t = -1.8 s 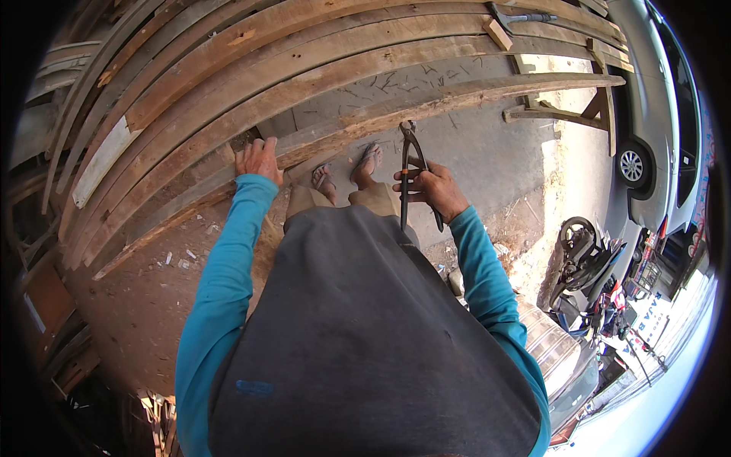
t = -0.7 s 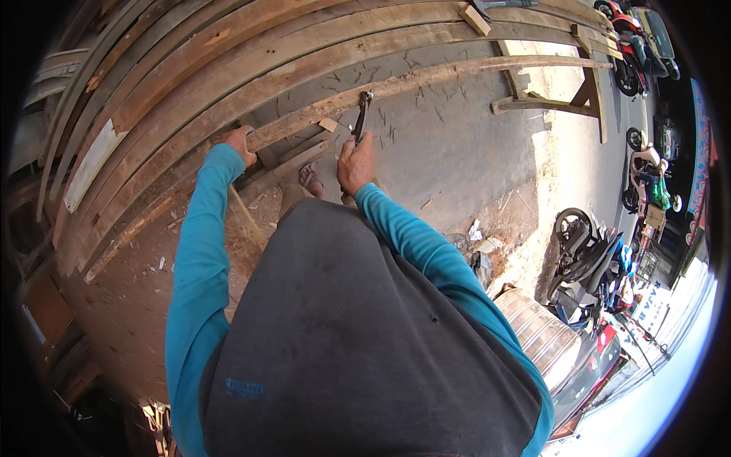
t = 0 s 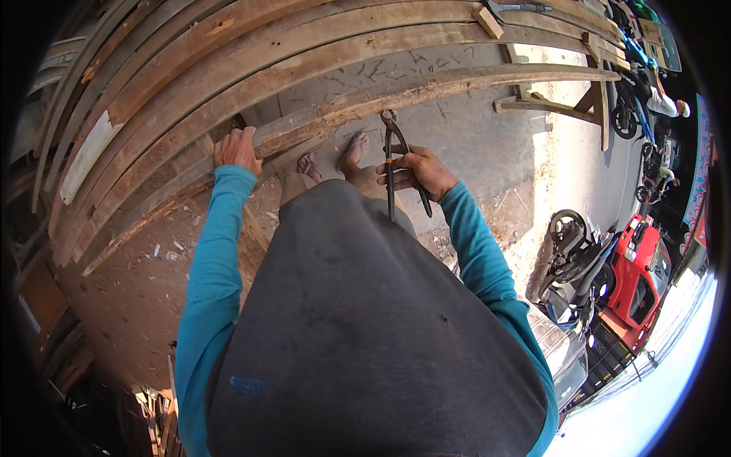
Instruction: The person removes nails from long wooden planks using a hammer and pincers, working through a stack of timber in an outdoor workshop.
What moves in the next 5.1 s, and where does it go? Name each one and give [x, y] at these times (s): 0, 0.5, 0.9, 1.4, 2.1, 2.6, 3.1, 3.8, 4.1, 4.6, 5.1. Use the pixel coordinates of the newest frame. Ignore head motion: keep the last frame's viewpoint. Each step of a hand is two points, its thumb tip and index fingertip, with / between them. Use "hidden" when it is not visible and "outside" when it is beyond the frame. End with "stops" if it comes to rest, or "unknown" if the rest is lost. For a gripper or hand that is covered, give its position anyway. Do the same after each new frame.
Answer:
black metal pincers: [397, 155] [411, 156] [364, 143] [389, 173] [442, 143] [423, 135] [433, 144] [452, 142] [437, 142] [418, 147] [443, 145]
long weathered wooden plank: [320, 118] [320, 119] [324, 112] [332, 108] [351, 113] [351, 112] [350, 112] [352, 113] [351, 112] [343, 106] [346, 112]
right hand: [402, 160]/[388, 152] [410, 153]/[391, 151] [351, 157]/[347, 159] [392, 191]/[383, 176] [455, 155]/[439, 141] [414, 155]/[410, 155] [440, 158]/[429, 141] [461, 148]/[445, 137] [432, 148]/[422, 147] [420, 158]/[410, 147] [446, 149]/[436, 148]

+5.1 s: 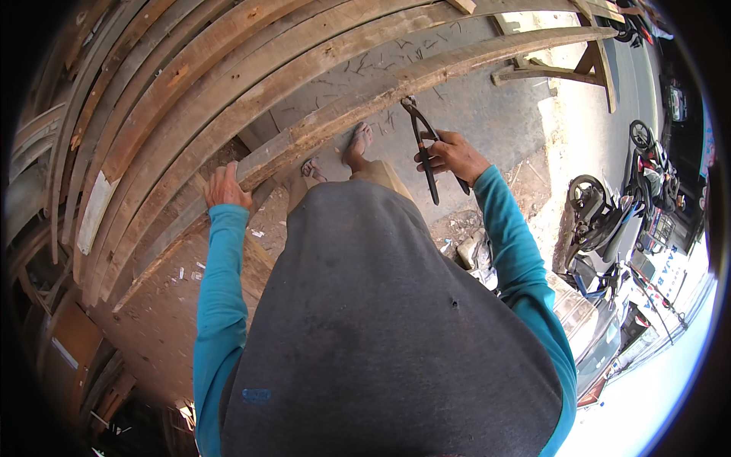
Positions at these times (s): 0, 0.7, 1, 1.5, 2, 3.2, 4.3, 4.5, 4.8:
black metal pincers: [428, 142] [379, 143] [403, 152] [436, 139] [401, 138] [466, 148] [457, 135] [453, 111] [452, 129]
long weathered wooden plank: [327, 122] [326, 121] [323, 120] [325, 125] [324, 120] [396, 70] [357, 89] [356, 94] [361, 108]
left hand: [247, 191]/[236, 164] [245, 191]/[234, 161] [245, 191]/[234, 163] [246, 194]/[235, 166] [241, 190]/[232, 161] [421, 61]/[422, 51] [370, 102]/[359, 76] [373, 103]/[360, 75] [372, 116]/[365, 86]
right hand: [431, 146]/[422, 145] [372, 158]/[368, 159] [403, 162]/[393, 156] [443, 142]/[429, 133] [394, 135]/[386, 138] [467, 158]/[457, 153] [458, 139]/[448, 135] [456, 124]/[444, 117] [460, 140]/[446, 131]

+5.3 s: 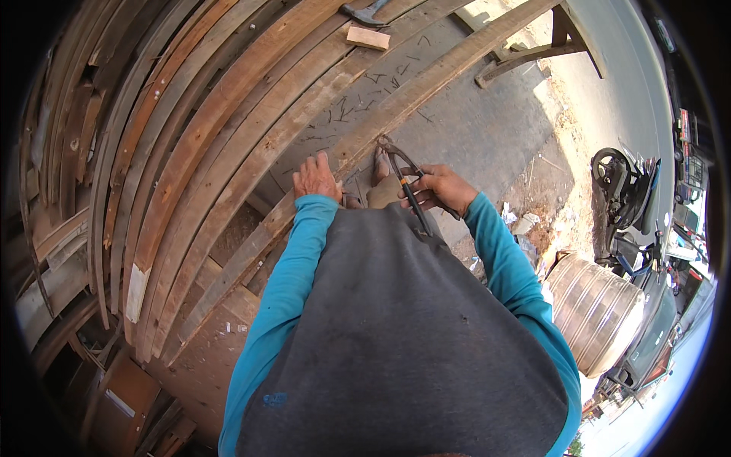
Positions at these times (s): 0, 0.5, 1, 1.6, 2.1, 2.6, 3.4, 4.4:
black metal pincers: [408, 178] [390, 177] [398, 182] [406, 154] [416, 158] [409, 170] [424, 158] [444, 148]
left hand: [337, 182]/[323, 155] [336, 181]/[321, 157] [329, 171]/[312, 143] [330, 171]/[314, 144] [334, 174]/[318, 149] [334, 178]/[320, 153] [332, 176]/[315, 150] [332, 183]/[319, 158]
right hand: [420, 183]/[403, 174] [387, 187]/[379, 185] [400, 192]/[392, 181] [417, 172]/[410, 149] [420, 163]/[416, 153] [406, 171]/[395, 173] [427, 165]/[415, 154] [450, 147]/[437, 146]

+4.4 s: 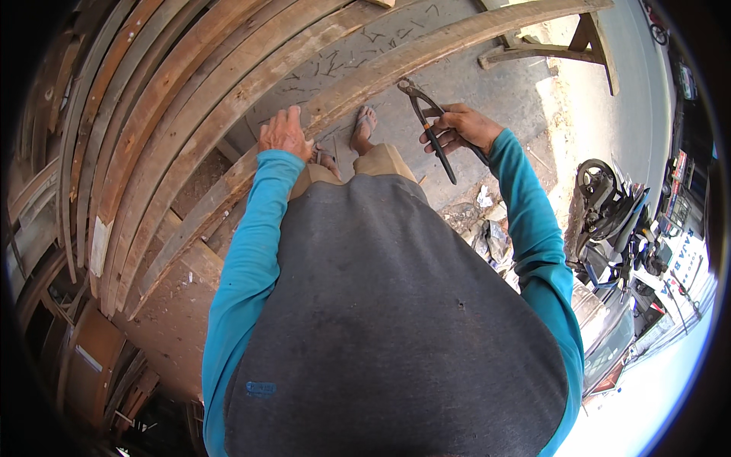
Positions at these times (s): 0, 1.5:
right hand: [441, 123]/[427, 119] [421, 125]/[411, 123]

